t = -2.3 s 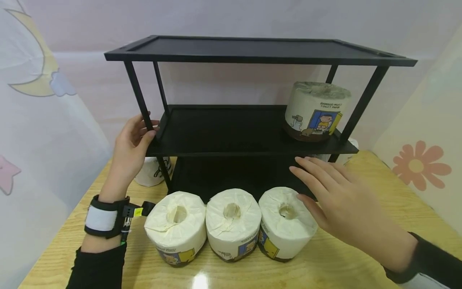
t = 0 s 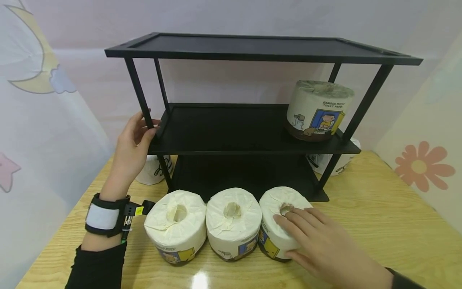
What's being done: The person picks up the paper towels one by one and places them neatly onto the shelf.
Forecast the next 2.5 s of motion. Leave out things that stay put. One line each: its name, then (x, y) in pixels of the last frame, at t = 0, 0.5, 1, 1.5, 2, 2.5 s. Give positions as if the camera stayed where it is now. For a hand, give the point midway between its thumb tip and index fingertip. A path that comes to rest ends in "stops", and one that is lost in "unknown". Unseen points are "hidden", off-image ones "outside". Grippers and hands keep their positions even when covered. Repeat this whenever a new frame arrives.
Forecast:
wrapped paper roll with cartoon print: (284, 223) (285, 224) (287, 220) (293, 215) (300, 211) hidden
right hand: (283, 238) (283, 238) (290, 235) (298, 230) (308, 229) unknown

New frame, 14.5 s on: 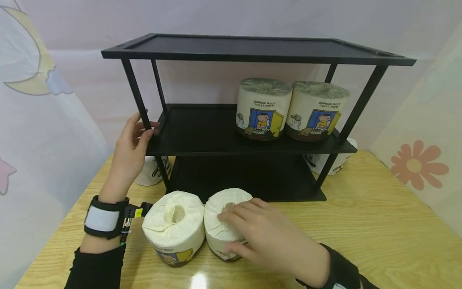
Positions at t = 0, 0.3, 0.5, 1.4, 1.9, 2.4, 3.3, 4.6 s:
wrapped paper roll with cartoon print: (230, 224) (229, 224) (229, 224) (229, 224) (229, 228) (229, 224) (233, 213) (226, 180)
right hand: (226, 236) (227, 239) (228, 240) (230, 240) (229, 235) (228, 229) (232, 218) (233, 183)

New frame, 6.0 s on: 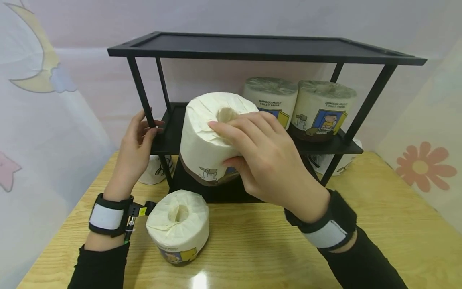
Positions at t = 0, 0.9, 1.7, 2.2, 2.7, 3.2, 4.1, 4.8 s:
wrapped paper roll with cartoon print: (218, 139) (201, 133) (203, 128) (203, 126) (198, 120) (197, 117) (195, 113) (195, 112)
right hand: (222, 143) (199, 125) (203, 119) (202, 112) (195, 109) (193, 106) (192, 104) (189, 102)

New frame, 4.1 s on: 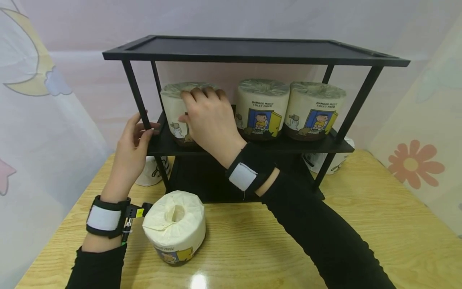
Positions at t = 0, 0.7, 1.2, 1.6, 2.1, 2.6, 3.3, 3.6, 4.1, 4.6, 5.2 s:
right hand: (186, 105) (183, 104) (191, 104) (191, 105) (190, 104) (190, 104) (203, 114) (212, 124) (232, 136) (250, 138) (290, 122)

